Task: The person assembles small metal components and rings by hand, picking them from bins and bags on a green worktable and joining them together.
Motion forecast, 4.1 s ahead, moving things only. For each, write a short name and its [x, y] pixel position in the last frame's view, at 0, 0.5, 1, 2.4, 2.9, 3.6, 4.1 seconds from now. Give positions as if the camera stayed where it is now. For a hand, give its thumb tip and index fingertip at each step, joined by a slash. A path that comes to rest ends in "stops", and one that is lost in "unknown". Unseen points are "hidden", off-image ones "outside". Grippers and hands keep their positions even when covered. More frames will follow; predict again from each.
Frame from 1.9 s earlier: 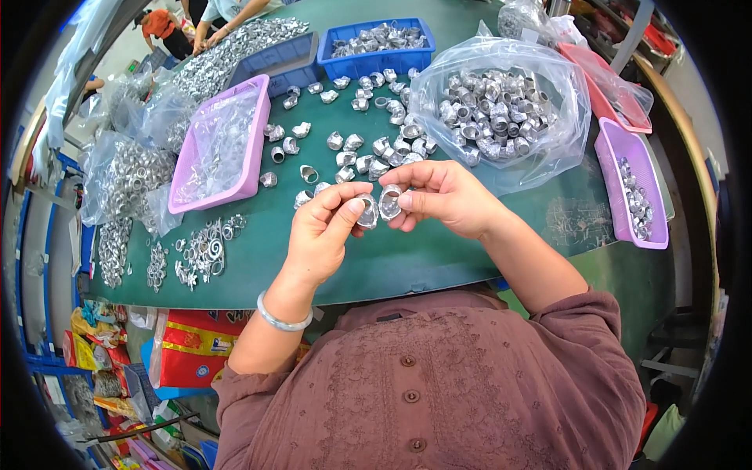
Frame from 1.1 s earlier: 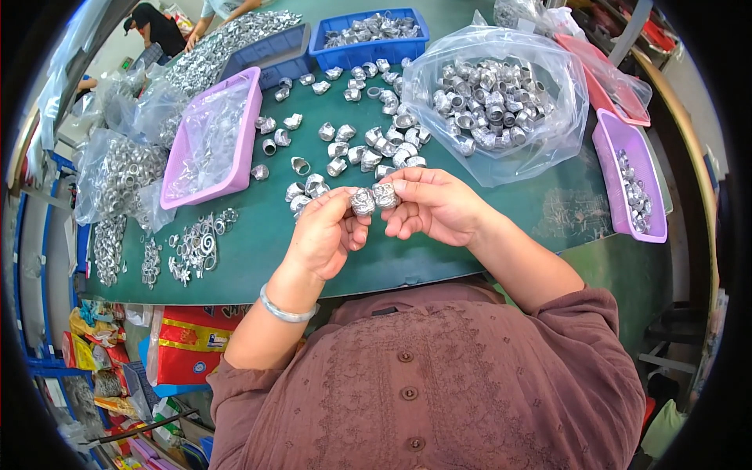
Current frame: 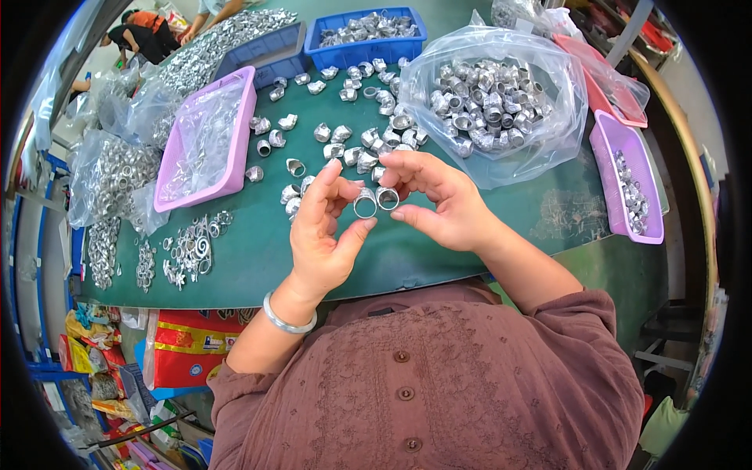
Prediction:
silver metal ring: hidden hidden hidden [329, 140] [350, 169] [369, 187] [393, 171]
silver metal ring: hidden hidden hidden [353, 136] [370, 159] [390, 173] [415, 161]
left hand: [371, 224]/[338, 162] [371, 224]/[333, 162] [378, 225]/[351, 164] [328, 151]/[326, 121] [348, 181]/[351, 136] [349, 169]/[386, 170] [380, 149]/[412, 157]
right hand: [398, 214]/[384, 159] [401, 214]/[385, 166] [406, 218]/[383, 205] [363, 136]/[345, 130] [389, 155]/[359, 142] [404, 152]/[383, 174] [433, 142]/[409, 162]

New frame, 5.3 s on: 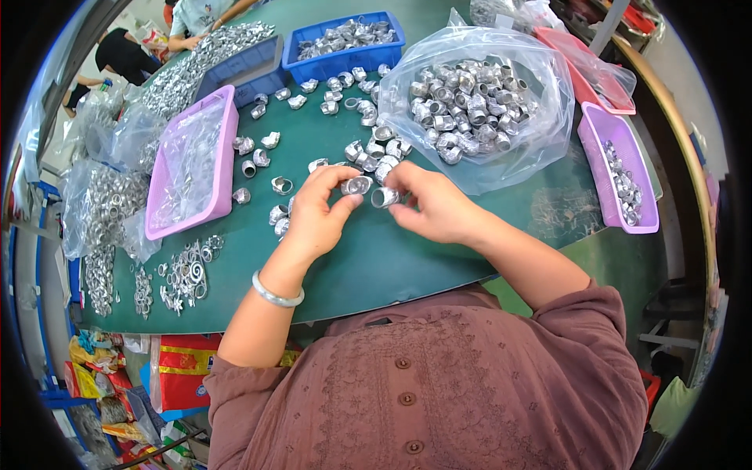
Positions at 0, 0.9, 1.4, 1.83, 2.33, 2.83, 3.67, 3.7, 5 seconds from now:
silver metal ring: [356, 186] [364, 199] [379, 192] [397, 184] [406, 189] [411, 188] hidden hidden hidden
silver metal ring: [384, 197] [395, 194] [409, 189] [430, 183] [440, 184] [449, 178] hidden hidden hidden
left hand: [354, 200]/[359, 176] [372, 214]/[362, 184] [384, 204]/[377, 178] [402, 198]/[396, 168] [394, 177]/[415, 188] [395, 173]/[423, 188] [458, 97]/[460, 111] [457, 97]/[457, 109] [343, 187]/[339, 159]
right hand: [393, 208]/[393, 191] [387, 210]/[392, 172] [401, 207]/[411, 163] [420, 197]/[430, 157] [444, 160]/[432, 173] [455, 154]/[440, 173] [505, 75]/[511, 58] [503, 74]/[509, 56] [360, 185]/[351, 132]

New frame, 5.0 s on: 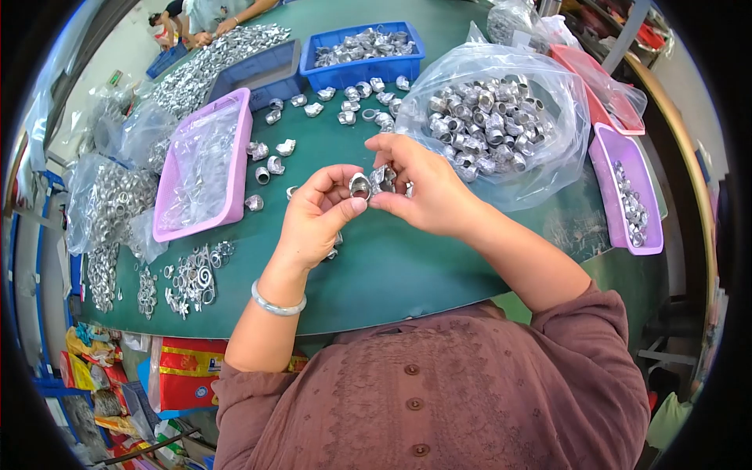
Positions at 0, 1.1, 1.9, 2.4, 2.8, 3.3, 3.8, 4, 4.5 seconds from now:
silver metal ring: [360, 187] [379, 215] [377, 214] [375, 213] [375, 223] [374, 231] stops
silver metal ring: [383, 180] [404, 214] [407, 200] [393, 192] [388, 193] [389, 198] [388, 202] stops
left hand: [363, 201]/[360, 173] [358, 202]/[385, 209] [358, 200]/[383, 205] [362, 201]/[375, 196] [371, 212]/[376, 204] [378, 207]/[378, 209] stops
right hand: [380, 201]/[373, 147] [412, 193]/[398, 201] [422, 186]/[404, 182] [410, 184]/[389, 178] [405, 185]/[382, 186] [405, 186]/[382, 193] [402, 188]/[379, 195] [399, 192]/[379, 197] [399, 193]/[380, 198]

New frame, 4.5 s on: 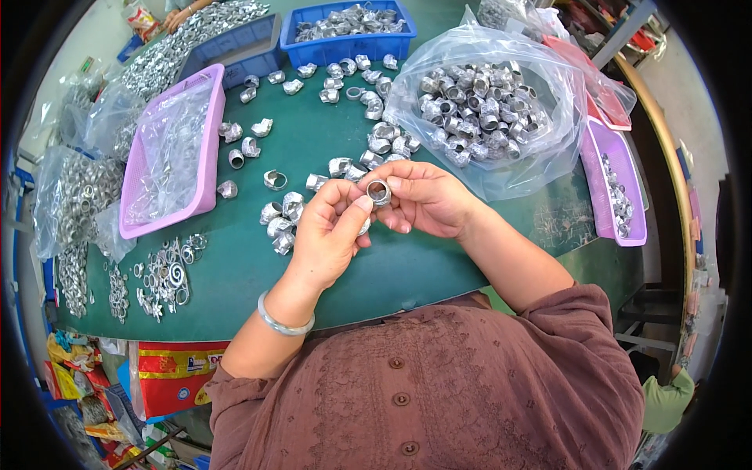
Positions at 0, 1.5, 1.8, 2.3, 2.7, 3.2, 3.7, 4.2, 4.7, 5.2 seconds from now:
silver metal ring: [363, 224] [348, 206] stops
left hand: [366, 197]/[367, 200] [339, 186]/[351, 180] [337, 187]/[352, 177] [337, 187]/[352, 175] [376, 204]/[369, 181] [374, 205]/[367, 185] [371, 205]/[364, 185] [370, 207]/[367, 182] [369, 211]/[365, 180] [370, 214]/[367, 179]
right hand: [392, 178]/[370, 183] [391, 186]/[374, 171] [392, 184]/[378, 168] [392, 184]/[384, 165] [384, 197]/[395, 182] [380, 203]/[392, 189] [385, 203]/[392, 190] [386, 205]/[392, 193] [389, 205]/[390, 188] [392, 205]/[390, 193]

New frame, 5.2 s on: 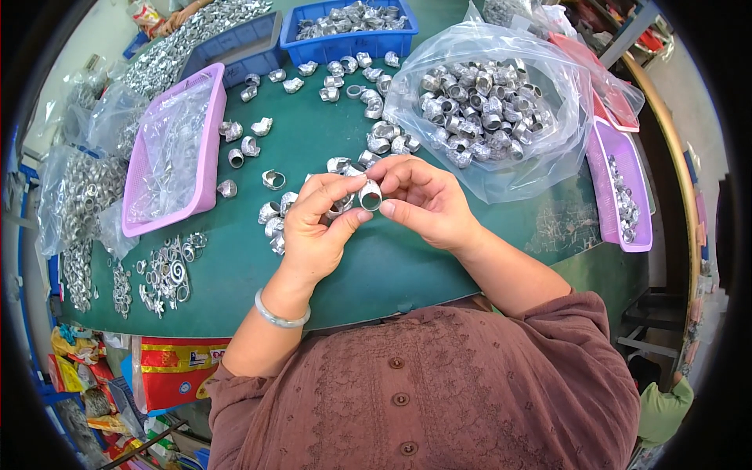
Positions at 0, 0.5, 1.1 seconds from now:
silver metal ring: [341, 204] [344, 203] [348, 187]
silver metal ring: [370, 196] [373, 195] [380, 184]
left hand: [367, 215]/[363, 180] [370, 216]/[366, 178] [356, 204]/[347, 169]
right hand: [389, 206]/[387, 195] [388, 204]/[386, 182] [394, 192]/[393, 169]

